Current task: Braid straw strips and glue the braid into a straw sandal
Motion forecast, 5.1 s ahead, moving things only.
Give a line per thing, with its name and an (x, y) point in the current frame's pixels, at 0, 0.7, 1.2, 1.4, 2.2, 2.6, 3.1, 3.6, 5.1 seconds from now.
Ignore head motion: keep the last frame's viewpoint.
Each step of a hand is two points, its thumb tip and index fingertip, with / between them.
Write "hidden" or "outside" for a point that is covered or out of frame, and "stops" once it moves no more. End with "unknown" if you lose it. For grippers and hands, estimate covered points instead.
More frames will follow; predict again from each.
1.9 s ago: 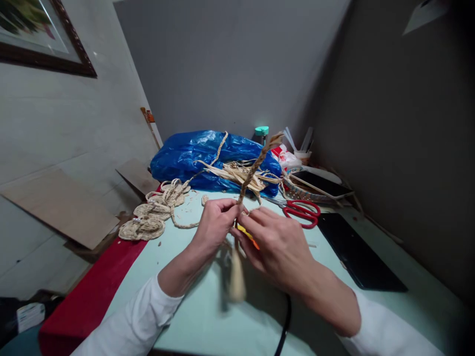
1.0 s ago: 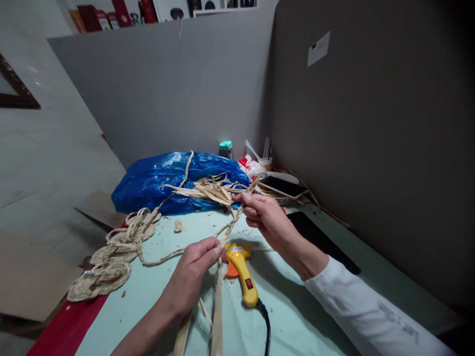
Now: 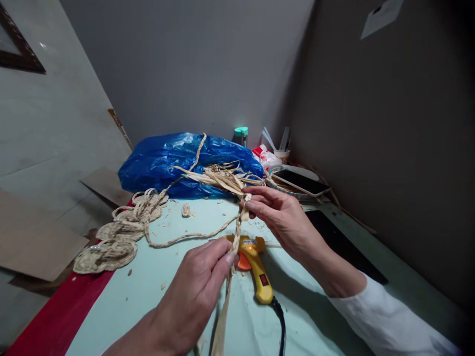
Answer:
short straw braid with loose ends: (235, 245) (234, 251) (237, 258) (238, 257) (221, 237) (206, 234) (217, 227) (226, 236) (224, 224)
left hand: (236, 250)/(229, 279) (230, 257)/(226, 283) (234, 266)/(233, 291) (235, 270)/(232, 297) (215, 240)/(215, 256) (203, 227)/(207, 243) (217, 234)/(219, 249) (227, 250)/(231, 261) (230, 228)/(211, 247)
right hand: (245, 203)/(243, 192) (245, 209)/(246, 195) (246, 209)/(253, 200) (245, 210)/(253, 200) (258, 199)/(249, 198) (225, 247)/(220, 209) (221, 233)/(231, 235) (216, 232)/(231, 230) (242, 229)/(231, 215)

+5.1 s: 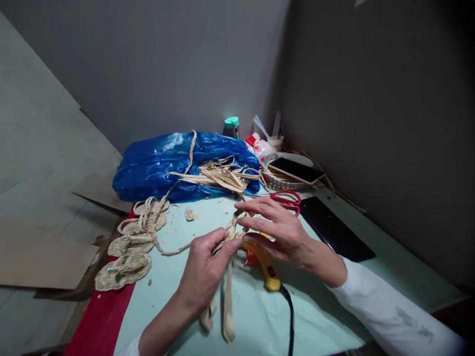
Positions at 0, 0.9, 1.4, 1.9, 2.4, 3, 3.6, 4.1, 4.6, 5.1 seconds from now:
short straw braid with loose ends: (231, 235) (242, 237) (255, 235) (232, 227) (231, 231) (234, 222) (230, 225) (227, 225) (209, 227) (227, 225)
left hand: (237, 238)/(222, 258) (237, 245)/(234, 269) (255, 250)/(255, 264) (234, 230)/(230, 224) (231, 237)/(232, 244) (239, 248)/(249, 236) (234, 228)/(236, 240) (231, 231)/(235, 242) (215, 219)/(217, 231) (224, 225)/(221, 219)
right hand: (249, 238)/(237, 227) (262, 197)/(258, 199) (270, 189)/(267, 198) (235, 237)/(234, 244) (236, 235)/(239, 247) (238, 222)/(236, 232) (238, 232)/(228, 234) (246, 245)/(234, 248) (218, 265)/(217, 252) (224, 232)/(231, 245)

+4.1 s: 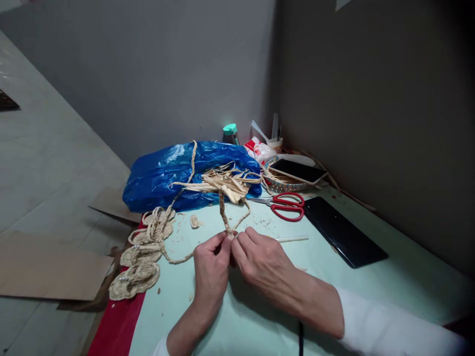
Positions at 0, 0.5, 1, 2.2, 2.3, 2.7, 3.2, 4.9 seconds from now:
short straw braid with loose ends: (229, 231) (211, 234) (228, 231) (231, 224) (231, 225) (231, 234) (224, 226) (227, 241)
left hand: (233, 237)/(237, 248) (216, 225)/(219, 238) (225, 232)/(223, 226) (230, 232)/(229, 221) (235, 229)/(234, 221) (233, 237)/(233, 235) (230, 231)/(230, 236) (225, 255)/(228, 256)
right hand: (248, 251)/(236, 254) (220, 271)/(220, 259) (225, 239)/(233, 251) (234, 230)/(236, 237) (235, 232)/(235, 240) (241, 238)/(234, 234) (231, 262)/(228, 267) (227, 234)/(229, 240)

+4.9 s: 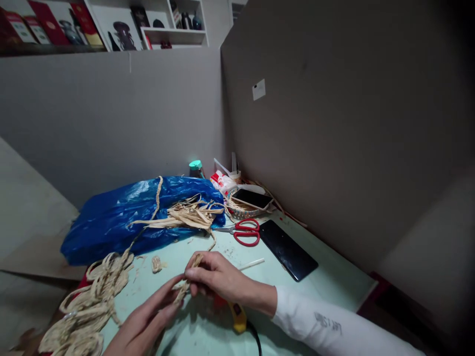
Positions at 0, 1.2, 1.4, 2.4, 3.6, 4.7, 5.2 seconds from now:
short straw braid with loose ends: (186, 282) (154, 315) (160, 319) (173, 315) (180, 303) (183, 291) (188, 288)
red-handled scissors: hidden (238, 244) (232, 260) (225, 269) (231, 235) (226, 236) (226, 236)
left hand: (183, 299)/(188, 300) (180, 251)/(192, 255) (188, 253)/(195, 257) (202, 260)/(204, 270) (192, 250)/(199, 249) (197, 255)/(201, 269) (189, 253)/(195, 277)
right hand: (185, 274)/(188, 281) (225, 258)/(223, 238) (218, 276)/(218, 256) (220, 271)/(222, 275) (228, 235)/(224, 233) (196, 244)/(193, 247) (203, 255)/(193, 249)

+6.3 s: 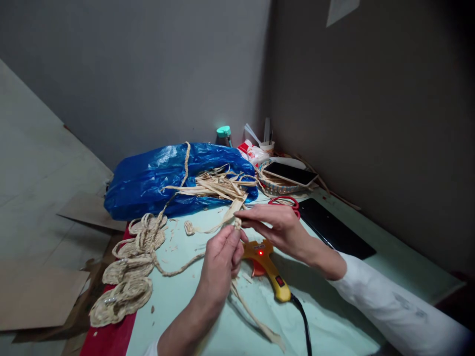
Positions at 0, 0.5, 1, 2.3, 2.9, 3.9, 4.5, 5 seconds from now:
short straw braid with loose ends: (235, 247) (245, 233) (241, 260) (228, 269) (226, 264) (229, 259) stops
left hand: (241, 225)/(244, 241) (249, 238)/(250, 255) (242, 224)/(259, 243) (249, 234)/(252, 249) (242, 237)/(246, 245) (230, 253)/(241, 268) (229, 257)/(234, 242) (226, 262)/(234, 246)
right hand: (247, 224)/(235, 215) (240, 229)/(226, 228) (243, 213)/(234, 219) (247, 237)/(235, 229) (247, 236)/(227, 224) (236, 243)/(239, 249) (233, 244)/(244, 255) (232, 249)/(242, 261)

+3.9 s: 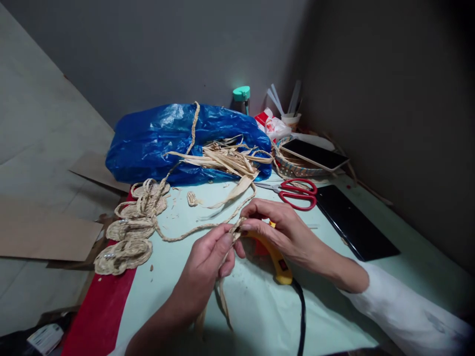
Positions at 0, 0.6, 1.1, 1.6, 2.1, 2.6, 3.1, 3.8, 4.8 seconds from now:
short straw braid with loose ends: (232, 237) (237, 235) (236, 236) (232, 231) (234, 236) (234, 246) (234, 251) (227, 248) (224, 241)
left hand: (234, 231)/(244, 247) (232, 235)/(239, 220) (228, 239)/(239, 224) (224, 237)/(232, 221) (229, 241)/(232, 221) (226, 237)/(236, 235) (235, 236)/(230, 229) (225, 232)/(219, 232) (219, 232)/(211, 233)
right hand: (243, 222)/(245, 228) (239, 222)/(249, 235) (237, 228)/(246, 241) (239, 233)/(235, 234) (243, 231)/(248, 240) (238, 233)/(232, 230) (236, 237)/(236, 239) (234, 242)/(224, 242) (231, 250)/(225, 242)

